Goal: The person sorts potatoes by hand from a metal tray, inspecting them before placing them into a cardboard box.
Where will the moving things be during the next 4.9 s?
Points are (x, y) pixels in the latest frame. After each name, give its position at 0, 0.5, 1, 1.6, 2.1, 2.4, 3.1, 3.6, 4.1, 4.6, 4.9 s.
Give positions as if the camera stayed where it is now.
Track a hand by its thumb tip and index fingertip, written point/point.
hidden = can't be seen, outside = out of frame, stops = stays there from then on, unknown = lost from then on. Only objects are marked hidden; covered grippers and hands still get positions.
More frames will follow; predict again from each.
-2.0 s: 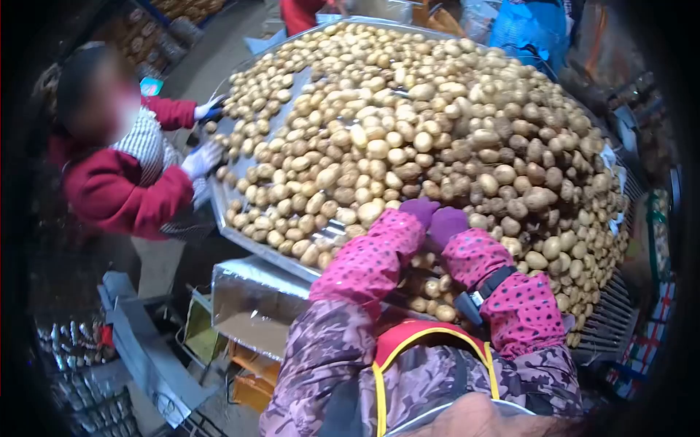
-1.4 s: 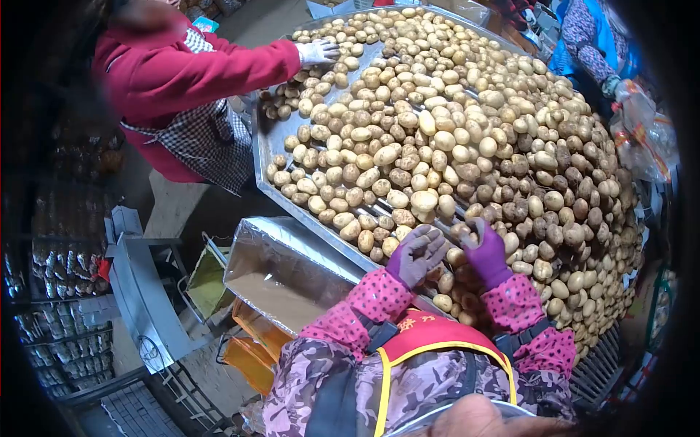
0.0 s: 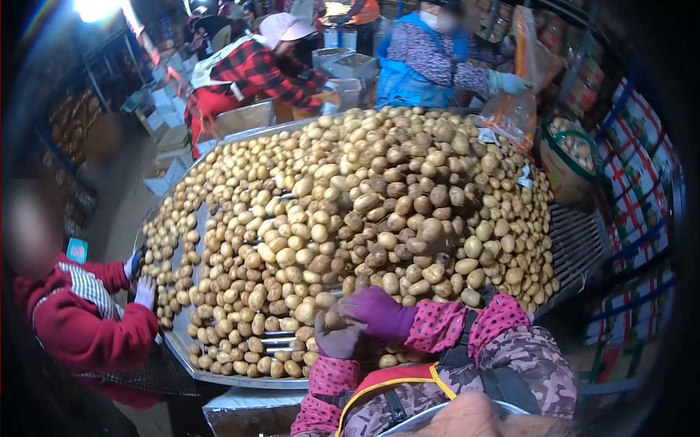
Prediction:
clear plastic bag with orange stripes: (521, 93) (521, 93) (521, 93) (521, 93) (574, 103) (590, 97) (296, 118) (119, 176) (299, 75) (257, 85) (257, 85)
handful of small potatoes: (337, 318) (327, 333) (357, 352) (383, 339) (382, 340) (376, 349) (299, 382) (281, 370) (271, 358) (259, 332) (249, 315)
left hand: (314, 316)/(332, 302) (300, 330)/(323, 319) (330, 330)/(352, 334) (359, 325)/(377, 328) (358, 327)/(378, 330) (349, 340)/(371, 341) (272, 379)/(296, 374) (259, 367)/(274, 355) (251, 354)/(266, 343) (240, 327)/(256, 318) (229, 314)/(245, 301)
right hand: (352, 322)/(338, 310) (320, 283)/(309, 272) (512, 169)/(516, 163) (516, 150)/(525, 144) (518, 133)/(516, 134) (528, 105)/(521, 106) (288, 218)/(291, 220) (309, 244)/(312, 242) (365, 200)/(367, 177) (238, 270)/(226, 243) (243, 254)/(245, 252)

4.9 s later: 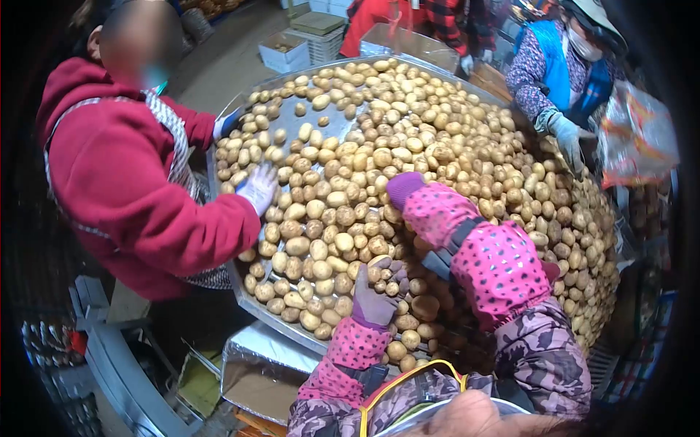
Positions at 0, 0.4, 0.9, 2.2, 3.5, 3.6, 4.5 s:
handful of small potatoes: (384, 279) (383, 269) (394, 295) (394, 301) (429, 302) (432, 308) (410, 345)
left hand: (358, 266)/(386, 260) (359, 261)/(383, 249) (374, 283)/(396, 275) (380, 281)/(401, 285) (427, 289)/(441, 275) (441, 301)/(445, 283) (397, 328)/(418, 320)

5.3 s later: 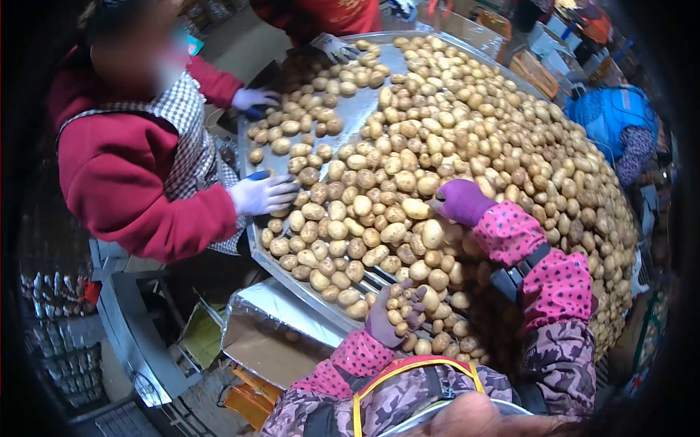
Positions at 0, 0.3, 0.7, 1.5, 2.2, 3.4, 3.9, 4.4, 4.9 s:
handful of small potatoes: (401, 309) (397, 308) (391, 309) (592, 238) (627, 238) (342, 415) (272, 419) hidden hidden
left hand: (391, 287)/(411, 282) (378, 288)/(403, 280) (380, 284)/(402, 281) (586, 210)/(603, 215) (628, 221)/(633, 224) (333, 409)/(342, 402) (259, 419)/(260, 412) (221, 355)/(223, 349) (363, 286)/(355, 255)
right hand: (432, 200)/(440, 196) (395, 185)/(400, 168) (363, 140)/(360, 133) (548, 358)/(561, 347) (527, 387)/(547, 375) (429, 354)/(425, 340) (352, 338)/(335, 321) (349, 342)/(334, 325) (351, 196)/(357, 183)

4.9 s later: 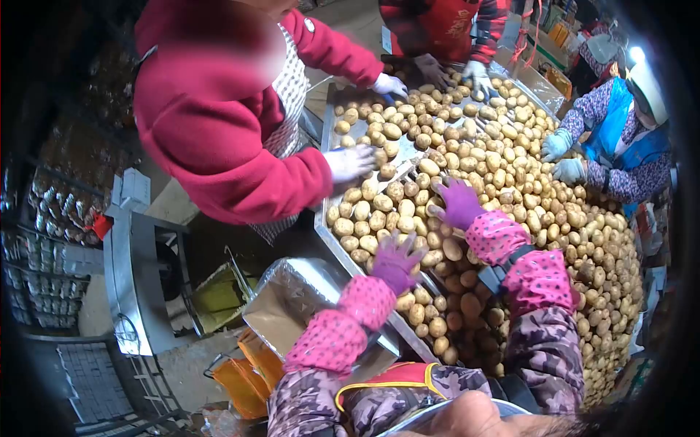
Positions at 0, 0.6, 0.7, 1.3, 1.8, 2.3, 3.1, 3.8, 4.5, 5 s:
handful of large potatoes: hidden hidden hidden (429, 245) (416, 312) (411, 340) (434, 348) (420, 328) (308, 359) (312, 363)
large oval yellow potato: hidden hidden hidden hidden hidden hidden hidden (483, 252) (321, 351) (316, 357)
left hand: (423, 280)/(425, 249) (423, 259)/(413, 235) (426, 255)/(414, 232) (418, 241)/(431, 234) (410, 289)/(432, 298) (411, 329)/(422, 313) (439, 337)/(445, 322) (397, 319)/(422, 304) (301, 363)/(305, 347) (295, 364)/(307, 347)
right hand: (434, 196)/(442, 186) (432, 182)/(426, 168) (433, 182)/(428, 168) (463, 210)/(464, 185) (476, 303)/(479, 271) (460, 280)/(459, 254) (450, 324)/(448, 303) (478, 262)/(480, 238) (323, 362)/(318, 343) (319, 371)/(310, 345)

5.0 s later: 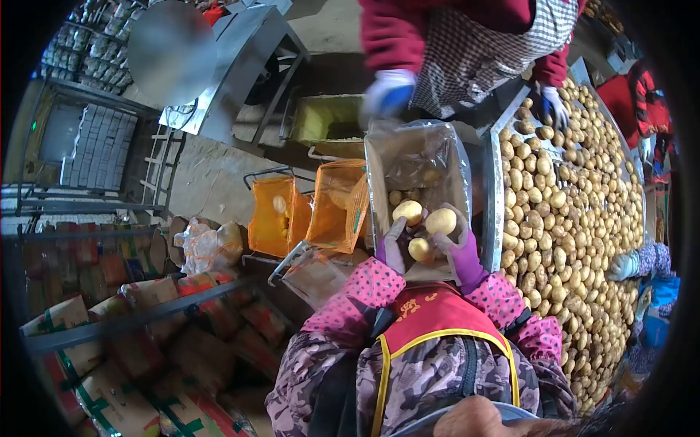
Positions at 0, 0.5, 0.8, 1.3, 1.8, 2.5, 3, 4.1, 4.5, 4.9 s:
handful of large potatoes: (412, 228) (381, 238) (363, 239) hidden hidden hidden hidden hidden hidden hidden
large oval yellow potato: (441, 222) (405, 239) (426, 223) hidden hidden hidden hidden hidden hidden hidden
left hand: (398, 217)/(419, 211) (367, 231)/(388, 224) (345, 232)/(367, 224) (367, 205)/(360, 193) (536, 251)/(554, 228) (531, 235)/(540, 214) (524, 246)/(536, 229) (522, 251)/(531, 238) (510, 230)/(519, 218) (513, 263)/(530, 246)
right hand: (436, 236)/(442, 207) (402, 263)/(396, 229) (426, 236)/(432, 212) (512, 277)/(528, 259) (556, 241)/(579, 222) (537, 272)/(542, 264) (573, 269)/(574, 266) (559, 192)/(570, 178) (552, 292)/(563, 276) (501, 339)/(508, 332)

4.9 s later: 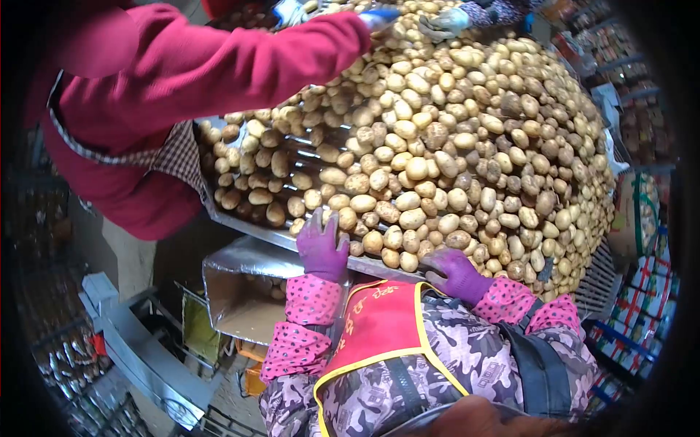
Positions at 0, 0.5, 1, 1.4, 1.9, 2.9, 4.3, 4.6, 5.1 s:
left hand: (347, 238)/(333, 212) (345, 230)/(328, 207) (348, 230)/(330, 208) (346, 231)/(329, 208) (346, 230)/(328, 209) (344, 230)/(327, 210) (343, 231)/(323, 209) (327, 221)/(305, 201) (296, 192)/(274, 173)
right hand: (427, 277)/(423, 264) (457, 205)/(456, 191) (434, 163)/(443, 136) (487, 154)/(487, 143) (530, 106)/(534, 103) (516, 68)/(510, 58) (403, 35)/(395, 32) (338, 205)/(318, 187) (309, 150)/(292, 134)

